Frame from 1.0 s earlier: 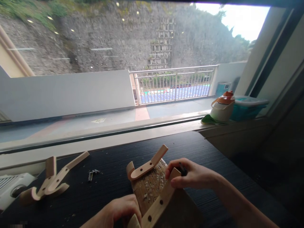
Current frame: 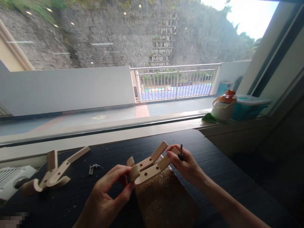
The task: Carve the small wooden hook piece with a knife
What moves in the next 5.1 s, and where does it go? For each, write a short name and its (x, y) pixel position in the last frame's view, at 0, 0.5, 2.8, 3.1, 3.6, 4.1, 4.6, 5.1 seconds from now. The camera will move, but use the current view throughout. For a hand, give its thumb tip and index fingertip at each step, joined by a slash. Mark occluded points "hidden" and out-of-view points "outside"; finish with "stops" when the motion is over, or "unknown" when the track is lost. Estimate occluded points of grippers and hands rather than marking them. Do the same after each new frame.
wooden hook with two holes: (151, 172) (152, 179) (145, 187) (145, 185) (145, 185) (145, 185) (144, 187) (144, 188)
small black-handled screwdriver: (181, 154) (175, 157) (177, 179) (176, 178) (176, 178) (172, 176) (171, 176) (170, 180)
left hand: (134, 181)/(135, 174) (137, 193)/(142, 188) unknown
right hand: (168, 152)/(168, 155) (166, 157)/(168, 160) (170, 186)/(163, 177) (169, 184)/(163, 177) (170, 182)/(162, 177) (165, 179)/(161, 173) (162, 182)/(163, 175) (163, 185)/(161, 182)

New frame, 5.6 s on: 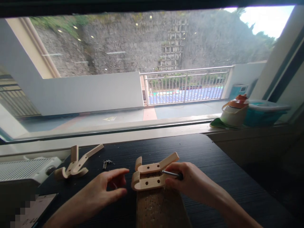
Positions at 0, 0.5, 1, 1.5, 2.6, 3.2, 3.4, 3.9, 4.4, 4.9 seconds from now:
left hand: (126, 188)/(131, 173) (103, 160)/(105, 163) (110, 162)/(109, 163) (125, 153)/(125, 149) (146, 179)/(149, 184) (147, 179)/(149, 188) (148, 180)/(150, 190) (144, 180)/(151, 185) (143, 181)/(154, 175) (147, 178)/(148, 186)

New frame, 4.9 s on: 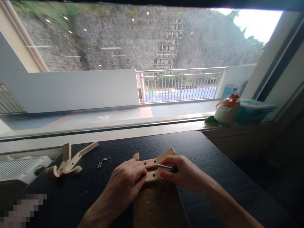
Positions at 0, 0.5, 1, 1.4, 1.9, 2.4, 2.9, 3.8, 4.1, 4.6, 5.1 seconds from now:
small black-handled screwdriver: (169, 168) (171, 162) (171, 159) (170, 161) (168, 166) (170, 169) (170, 170) (173, 164) (171, 168) stops
left hand: (145, 173)/(146, 182) (144, 172)/(147, 174) (146, 174)/(148, 176) (146, 176)/(147, 180) (146, 177)/(149, 181) (145, 178)/(148, 184) (147, 178)/(152, 180) (135, 168)/(138, 163) (139, 169)/(141, 164) (145, 178)/(149, 180) (147, 177)/(148, 183)

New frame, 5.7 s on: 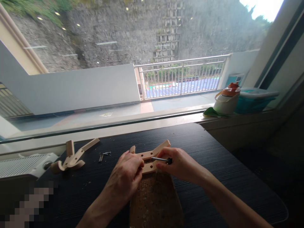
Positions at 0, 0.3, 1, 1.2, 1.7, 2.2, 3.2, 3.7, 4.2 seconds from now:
wooden hook with two holes: (149, 168) (148, 167) (144, 169) (142, 170) (141, 170) (140, 171) (146, 168) (143, 169) (143, 169)
small black-handled screwdriver: (164, 160) (163, 159) (154, 161) (151, 161) (142, 162) (139, 161) (132, 158) stops
left hand: (138, 168)/(143, 170) (137, 167)/(145, 165) (135, 168)/(146, 159) (135, 168)/(147, 160) (135, 167)/(144, 164) (135, 167)/(143, 164) (134, 167)/(141, 160) (135, 168)/(141, 167) (131, 169)/(137, 157)

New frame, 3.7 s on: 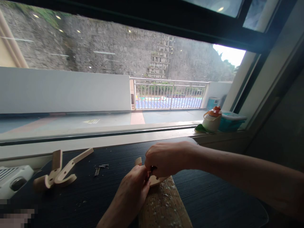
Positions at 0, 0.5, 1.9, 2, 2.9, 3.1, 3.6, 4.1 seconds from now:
small black-handled screwdriver: (152, 169) (152, 168) (145, 167) (145, 167) (149, 168) (147, 168) (146, 169) hidden
left hand: (146, 179)/(152, 178) (142, 181)/(147, 168) (147, 182)/(148, 181) (147, 181)/(149, 181) (149, 180)/(150, 182) (149, 180)/(149, 183) (149, 179)/(148, 181) (146, 182)/(149, 175)
right hand: (156, 172)/(158, 174) (155, 172)/(160, 174) (150, 172)/(155, 172) (150, 173)/(156, 172) (155, 172)/(151, 170) (152, 166)/(153, 169) (151, 174)/(150, 172) (144, 170)/(151, 169)

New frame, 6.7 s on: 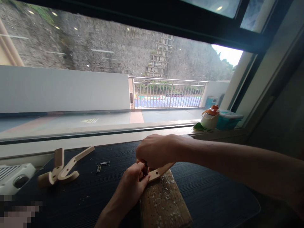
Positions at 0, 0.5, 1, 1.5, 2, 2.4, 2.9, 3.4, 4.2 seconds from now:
small black-handled screwdriver: (145, 164) (148, 161) (147, 156) (147, 161) (148, 161) (146, 158) stops
right hand: (152, 165)/(151, 166) (150, 169)/(148, 163) (149, 162)/(152, 161) (152, 158)/(154, 161) (154, 158)/(153, 161) (150, 163)/(152, 162) (149, 161)/(150, 162) (154, 157)/(152, 161) (150, 159)/(150, 160)

